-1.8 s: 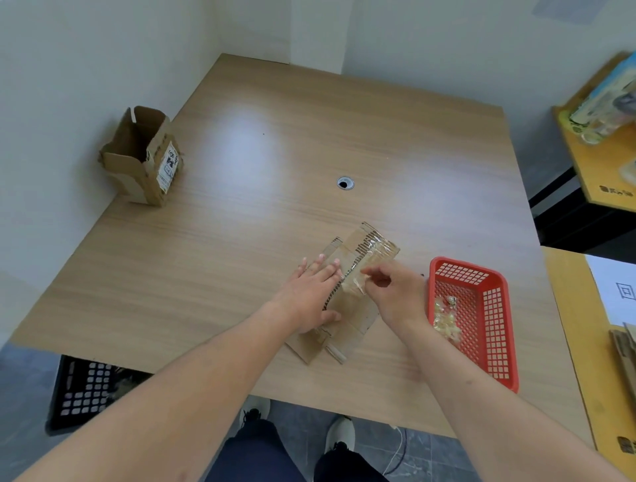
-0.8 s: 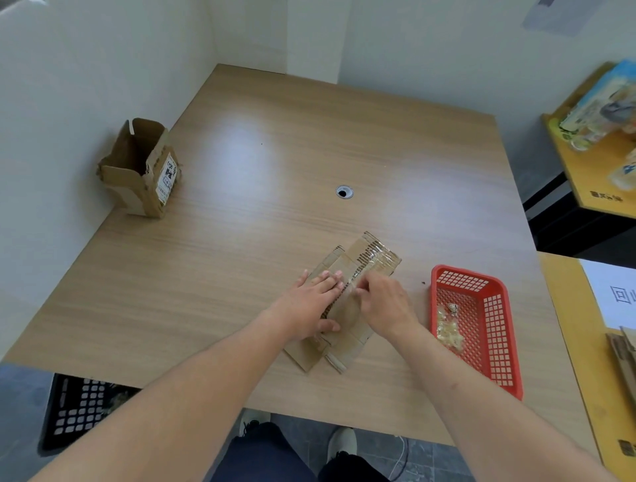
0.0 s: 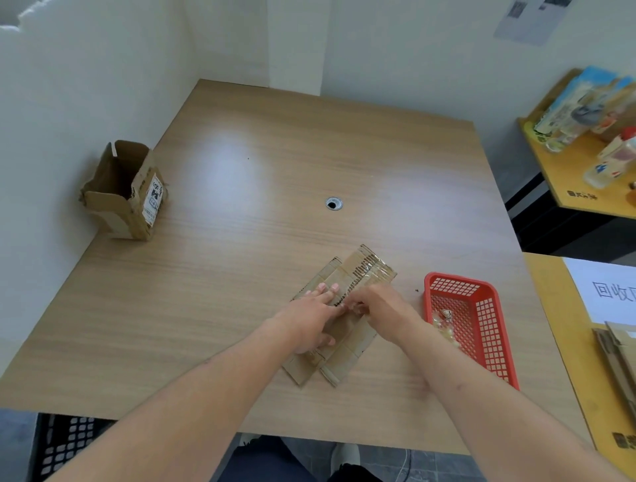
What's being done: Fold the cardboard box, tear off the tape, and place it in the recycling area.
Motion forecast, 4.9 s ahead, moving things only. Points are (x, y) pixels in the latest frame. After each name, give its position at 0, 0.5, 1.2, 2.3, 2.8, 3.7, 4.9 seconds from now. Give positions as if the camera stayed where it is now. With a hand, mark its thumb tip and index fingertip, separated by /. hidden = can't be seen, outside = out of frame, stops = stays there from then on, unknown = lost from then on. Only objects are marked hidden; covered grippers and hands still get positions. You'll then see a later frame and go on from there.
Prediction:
wide cardboard box with shipping label: (339, 317) (337, 315) (337, 312) (337, 305) (331, 304) stops
strip of clear tape: (348, 302) (365, 285) (350, 289) (367, 280) (382, 277) (375, 287) (388, 277)
left hand: (333, 338)/(347, 297) (324, 333)/(342, 298) (320, 334)/(341, 301) (346, 313)/(349, 276) (319, 302)/(341, 276) (359, 306)/(360, 273) (352, 307)/(357, 280)
right hand: (369, 311)/(346, 306) (380, 280)/(371, 278) (346, 297)/(346, 278) (372, 282)/(364, 282) (395, 285)/(387, 277) (374, 292)/(378, 293) (386, 275)/(389, 275)

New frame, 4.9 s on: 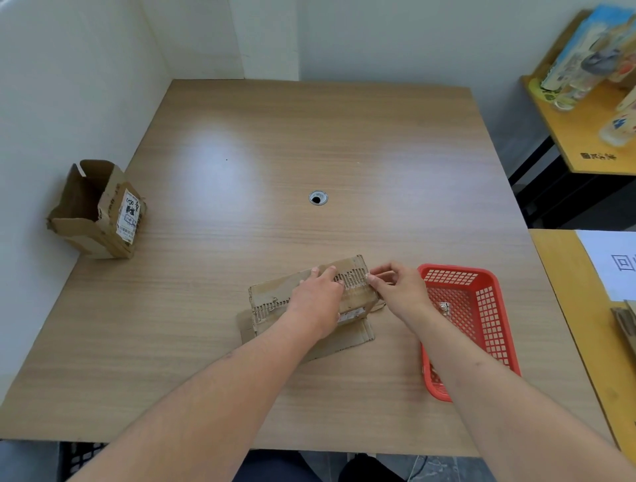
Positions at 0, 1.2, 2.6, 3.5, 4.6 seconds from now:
wide cardboard box with shipping label: (310, 307) (307, 301) (324, 305) (342, 317) (338, 319)
strip of clear tape: (370, 277) (376, 283) (408, 294) (448, 335) hidden
left hand: (333, 314)/(338, 283) (338, 307)/(355, 285) (355, 315)/(374, 289) (375, 324)/(395, 295) (290, 313)/(301, 313)
right hand: (367, 276)/(371, 275) (368, 286)/(379, 282) (407, 292)/(424, 282) (450, 335)/(454, 337) (385, 303)/(379, 292)

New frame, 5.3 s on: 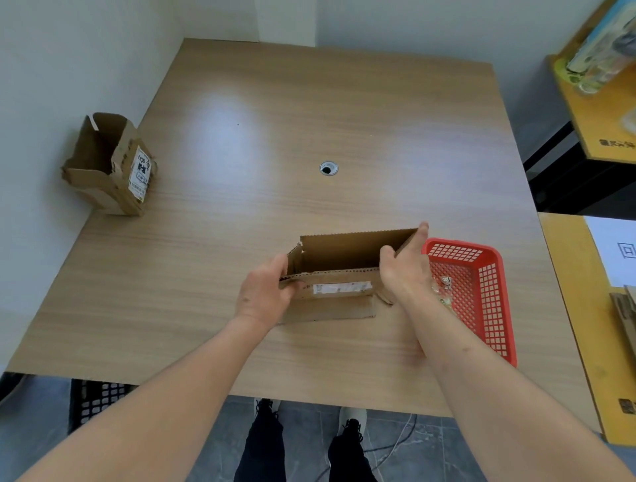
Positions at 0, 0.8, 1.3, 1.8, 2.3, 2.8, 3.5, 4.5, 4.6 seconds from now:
wide cardboard box with shipping label: (343, 277) (310, 273) (305, 279) (304, 281) (303, 282) (304, 293) (312, 309) (503, 391) (563, 425)
left hand: (299, 283)/(282, 280) (270, 277)/(240, 238) (268, 284)/(261, 261) (293, 301)/(293, 274) (256, 303)/(242, 276) (272, 313)/(252, 281) (274, 328)/(248, 290) (408, 356)/(396, 279) (450, 377)/(444, 296)
right hand: (393, 247)/(431, 221) (369, 252)/(386, 234) (334, 276)/(350, 258) (306, 294)/(330, 263) (337, 297)/(355, 270) (339, 319)/(359, 289) (346, 327)/(370, 280) (532, 422)/outside (581, 456)/outside

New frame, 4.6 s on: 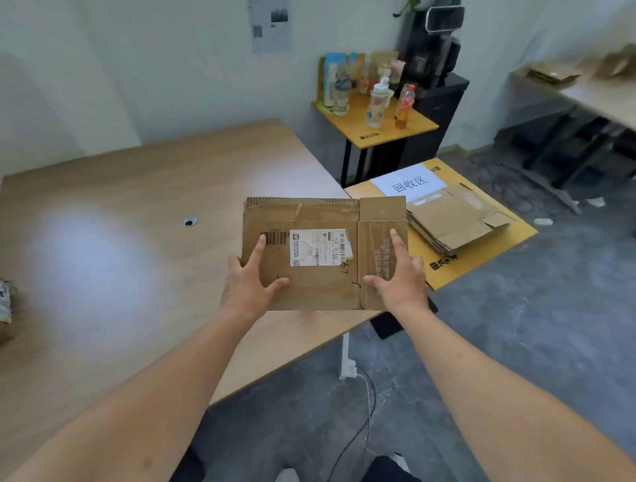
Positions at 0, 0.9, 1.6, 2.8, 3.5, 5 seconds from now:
wide cardboard box with shipping label: (325, 253) (504, 220) (477, 195) (466, 205) (511, 185) hidden
left hand: (288, 276)/(259, 234) (462, 240)/(442, 205) (457, 216)/(431, 199) (462, 223)/(451, 211) (465, 167)/(446, 159) (90, 326)/(56, 320)
right hand: (367, 276)/(396, 229) (526, 244)/(552, 210) (498, 208)/(501, 184) (477, 214)/(464, 204) (476, 159)/(461, 151) (119, 296)/(110, 285)

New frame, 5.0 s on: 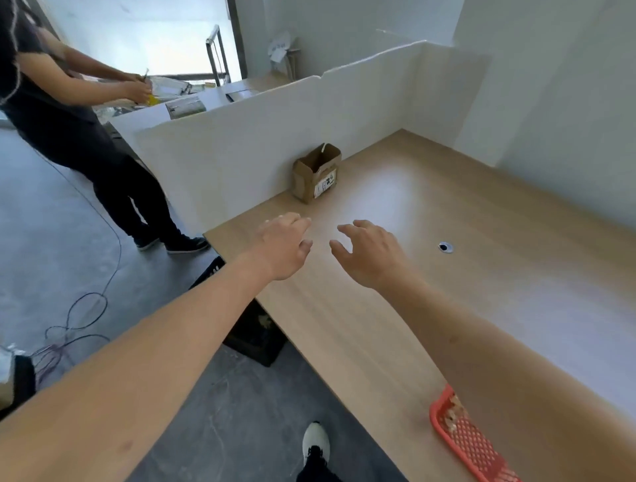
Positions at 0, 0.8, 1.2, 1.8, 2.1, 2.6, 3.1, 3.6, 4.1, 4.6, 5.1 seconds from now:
small narrow cardboard box: (316, 173) (316, 173) (322, 168) (322, 180) (333, 189) (340, 241) (370, 284) (397, 316) (400, 318) (384, 302) (383, 306)
left hand: (309, 238)/(307, 218) (292, 171)/(294, 167) (294, 166)/(296, 155) (296, 170)/(300, 156) (306, 172)/(311, 159) (316, 222)/(328, 215) (336, 261)/(355, 254) (367, 299)/(388, 290) (370, 282)/(385, 276) (368, 258)/(378, 252) (375, 301)/(394, 289)
right hand: (333, 241)/(341, 230) (303, 175)/(313, 177) (300, 171)/(312, 160) (320, 186)/(314, 188) (329, 197)/(323, 198) (324, 247)/(320, 245) (349, 298)/(346, 289) (368, 339)/(375, 334) (380, 342)/(376, 335) (384, 315)/(383, 309) (378, 340)/(389, 356)

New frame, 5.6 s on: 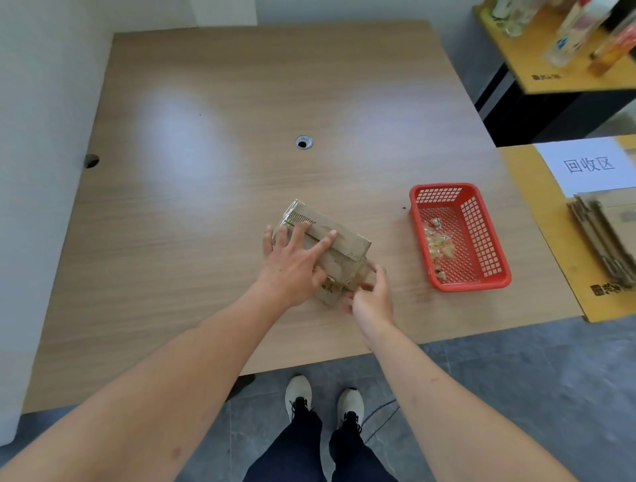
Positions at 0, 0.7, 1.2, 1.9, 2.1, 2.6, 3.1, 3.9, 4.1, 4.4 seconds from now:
small narrow cardboard box: (324, 251) (340, 284) (355, 268) (339, 263) (335, 263) stops
strip of clear tape: hidden (377, 231) (377, 231) (377, 231) (382, 236) (368, 240) (369, 244) (377, 233) (370, 224) (364, 227)
left hand: (323, 267)/(333, 228) (350, 292)/(330, 249) (373, 267)/(337, 240) (356, 264)/(363, 239) (348, 265)/(362, 242) (349, 267)/(361, 245) (350, 271)/(351, 240) (350, 270)/(354, 244) (349, 273)/(354, 246) (347, 268)/(355, 242)
right hand: (354, 292)/(361, 260) (375, 277)/(365, 258) (380, 250)/(377, 238) (385, 255)/(384, 247) (383, 249)/(378, 245) (364, 243)/(360, 234) (369, 242)/(364, 245) (381, 226)/(381, 228) (374, 215)/(372, 215) (373, 226)/(367, 224)

